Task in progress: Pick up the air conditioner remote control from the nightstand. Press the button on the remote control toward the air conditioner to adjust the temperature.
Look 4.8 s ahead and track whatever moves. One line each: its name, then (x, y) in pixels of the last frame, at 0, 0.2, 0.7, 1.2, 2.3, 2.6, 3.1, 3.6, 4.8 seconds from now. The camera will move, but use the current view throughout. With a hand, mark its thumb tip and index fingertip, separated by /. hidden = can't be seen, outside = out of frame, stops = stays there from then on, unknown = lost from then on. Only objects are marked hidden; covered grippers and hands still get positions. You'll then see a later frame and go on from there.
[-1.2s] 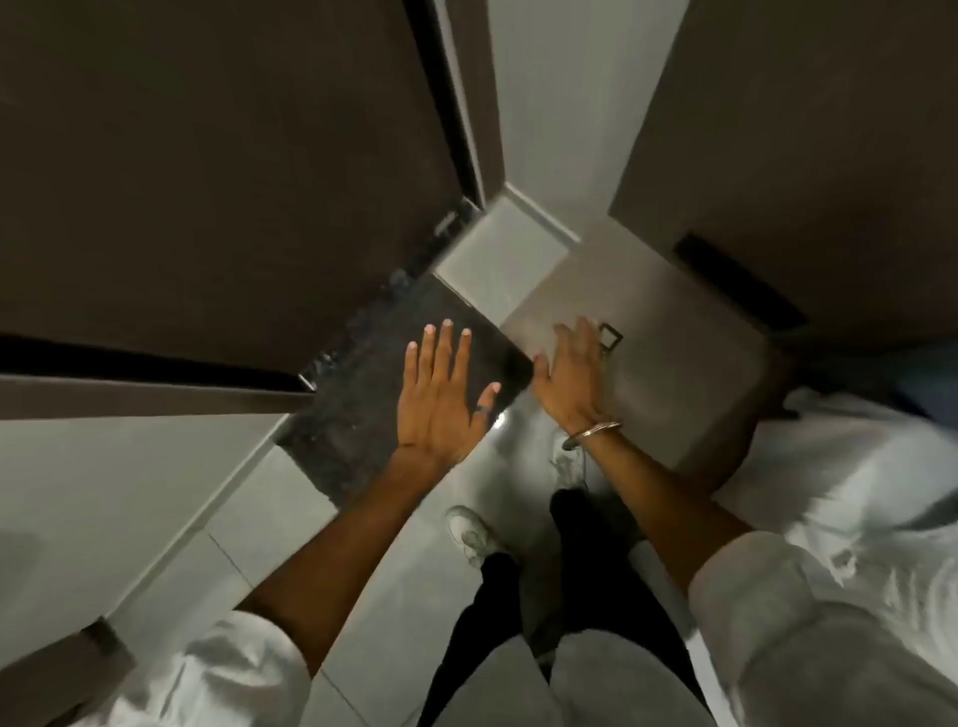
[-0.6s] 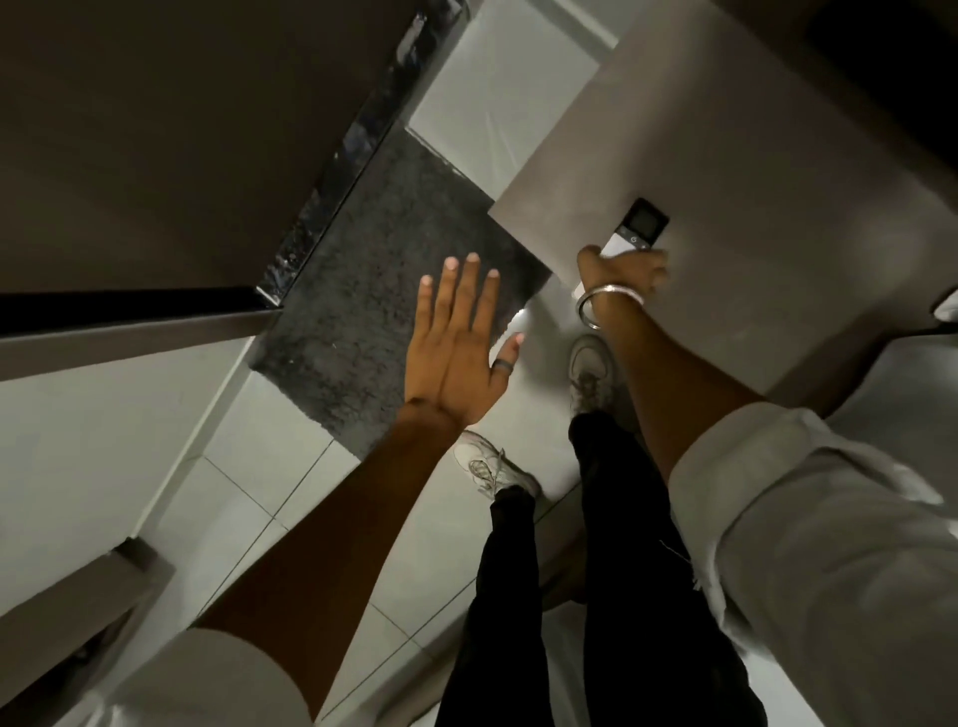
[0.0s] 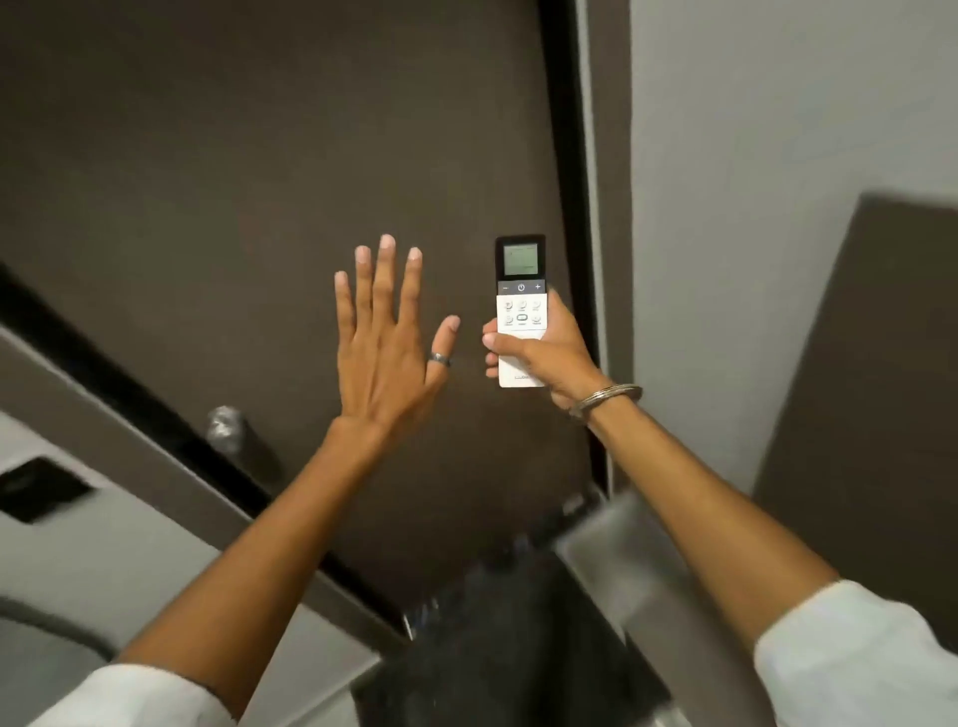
white air conditioner remote control: (522, 312) (366, 95) outside outside outside outside outside outside outside
left hand: (449, 316)/(407, 252) (235, 102)/outside outside outside outside outside outside outside outside
right hand: (487, 350)/(509, 315) (339, 180)/(368, 113) outside outside outside outside outside outside outside

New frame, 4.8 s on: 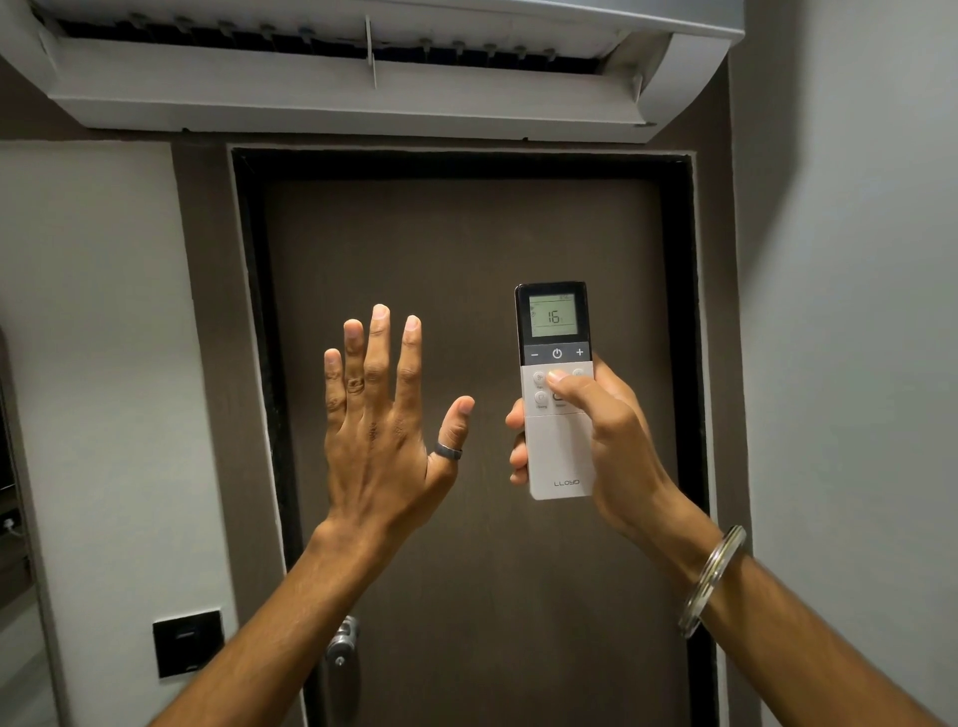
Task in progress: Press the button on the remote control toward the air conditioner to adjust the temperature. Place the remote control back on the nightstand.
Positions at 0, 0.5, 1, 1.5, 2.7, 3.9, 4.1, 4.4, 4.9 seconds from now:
white air conditioner remote control: (557, 391) (550, 401) (558, 397) (557, 399) (565, 397) outside outside outside outside
left hand: (462, 392)/(401, 315) (462, 391)/(403, 316) (465, 387)/(406, 313) (465, 389)/(407, 314) (473, 384)/(414, 309) outside outside outside outside
right hand: (550, 372)/(531, 367) (565, 355)/(519, 389) (572, 351)/(528, 381) (572, 352)/(532, 384) (580, 350)/(540, 381) outside outside outside outside

